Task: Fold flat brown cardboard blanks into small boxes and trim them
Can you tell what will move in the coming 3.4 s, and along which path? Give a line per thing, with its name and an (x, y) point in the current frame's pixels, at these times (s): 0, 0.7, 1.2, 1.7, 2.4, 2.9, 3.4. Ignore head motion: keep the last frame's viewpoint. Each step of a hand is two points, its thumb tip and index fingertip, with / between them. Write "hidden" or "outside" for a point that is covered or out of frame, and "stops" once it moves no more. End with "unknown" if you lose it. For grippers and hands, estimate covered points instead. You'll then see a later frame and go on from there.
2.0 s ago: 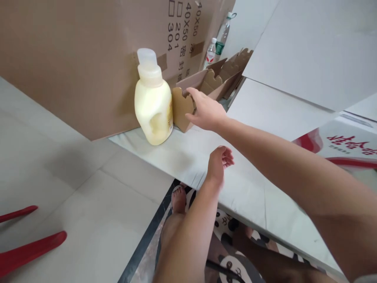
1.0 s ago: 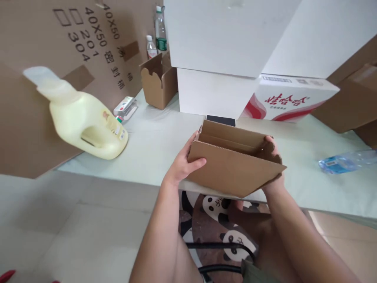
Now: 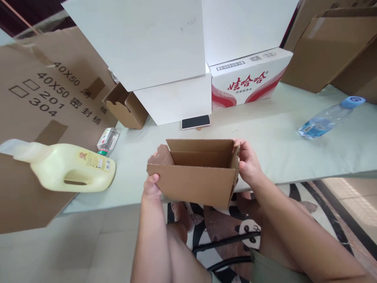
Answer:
brown cardboard box: (196, 171) (196, 172) (192, 172) (178, 151) (178, 149) (191, 145) (190, 151)
left hand: (156, 172)/(157, 153) (152, 171)/(157, 155) (150, 170)/(154, 156) (148, 157)/(162, 155) (144, 158)/(154, 150) (162, 157)/(169, 152) (161, 169)/(159, 159)
right hand: (240, 166)/(235, 148) (234, 153)/(229, 146) (231, 174)/(226, 144) (225, 161)/(215, 145) (216, 162)/(216, 142) (219, 156)/(224, 138) (232, 152)/(228, 146)

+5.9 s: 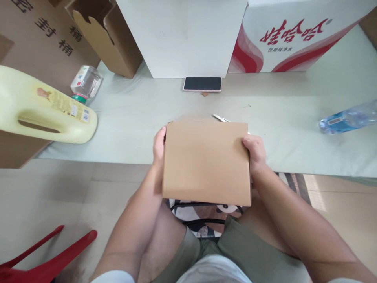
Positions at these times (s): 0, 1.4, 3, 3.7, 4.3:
brown cardboard box: (206, 162) (207, 163) (213, 139) (196, 159) (195, 147)
white utility knife: (223, 119) (223, 119) hidden (233, 118) (243, 125)
right hand: (239, 137)/(246, 151) (240, 132)/(233, 134) (258, 126)/(253, 114) (232, 129)/(232, 118) (244, 136)/(236, 124)

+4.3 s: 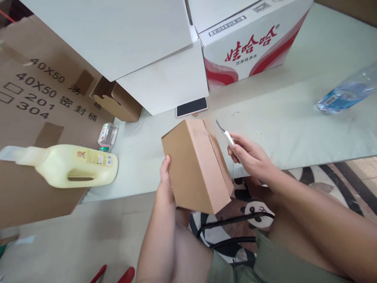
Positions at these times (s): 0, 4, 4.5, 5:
brown cardboard box: (196, 165) hidden (174, 145) (189, 133)
white utility knife: (228, 137) (216, 144) stops
right hand: (230, 147)/(221, 137) (207, 157)/(203, 158) (203, 176)/(198, 153) (211, 162)/(210, 161)

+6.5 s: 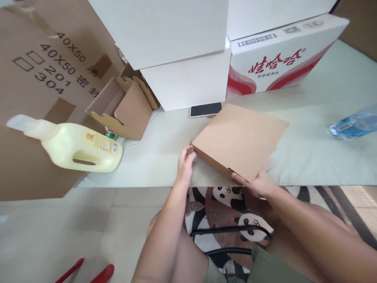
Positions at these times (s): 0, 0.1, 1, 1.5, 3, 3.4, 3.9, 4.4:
brown cardboard box: (239, 141) (235, 136) (227, 134) (218, 133) (179, 118) (181, 116) (186, 122) (197, 124)
white utility knife: (263, 155) (263, 155) (263, 155) (263, 155) (263, 155) (263, 155) (244, 154) (241, 158)
right hand: (230, 175)/(230, 162) (233, 164)/(234, 153) (241, 150)/(244, 164) (223, 165)/(228, 178) (237, 152)/(236, 145) (236, 153)/(234, 148) (248, 158)/(244, 149) (239, 163)/(231, 159)

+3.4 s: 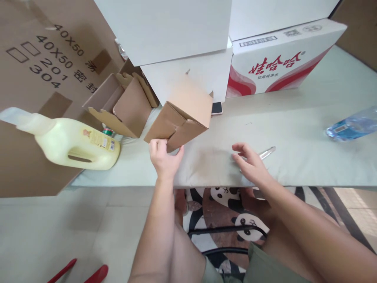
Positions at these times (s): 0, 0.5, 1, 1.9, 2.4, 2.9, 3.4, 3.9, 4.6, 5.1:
brown cardboard box: (181, 114) (186, 120) (197, 123) (199, 123) (204, 123) stops
white utility knife: (264, 154) (244, 153) (241, 157) (249, 148) (259, 144) (257, 145) (258, 146) (262, 145) (252, 151) (255, 152)
left hand: (182, 146)/(170, 145) (187, 148)/(188, 145) (200, 151)/(200, 150) (199, 150)/(200, 149) (203, 151)/(204, 151) stops
right hand: (235, 152)/(233, 148) (247, 157)/(243, 148) (239, 163)/(231, 158) (255, 149)/(256, 149) (269, 138)/(265, 142) (263, 138)/(261, 143) (267, 140)/(265, 144) (263, 142)/(262, 146) (265, 142)/(261, 148) (257, 142)/(252, 141)

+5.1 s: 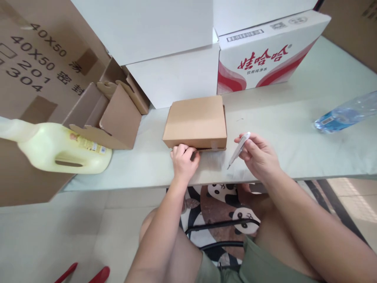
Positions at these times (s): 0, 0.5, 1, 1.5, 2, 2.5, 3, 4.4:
brown cardboard box: (196, 123) (195, 124) (197, 124) (198, 124) (193, 124) (181, 115) (193, 132) (203, 132)
white utility knife: (239, 149) (243, 150) (247, 147) (247, 144) (260, 142) (242, 135) hidden hidden
left hand: (195, 151)/(196, 152) (195, 152)/(195, 153) (199, 152)/(199, 152) (200, 153)/(200, 154) (197, 153)/(197, 153) (150, 145)/(156, 147) (163, 144)/(163, 146) (173, 146)/(171, 134)
right hand: (243, 139)/(240, 138) (225, 151)/(233, 160) (225, 148)/(232, 149) (227, 144)/(230, 148) (241, 136)/(242, 144) (240, 143)/(240, 134) (228, 151)/(225, 145) (231, 148)/(231, 149)

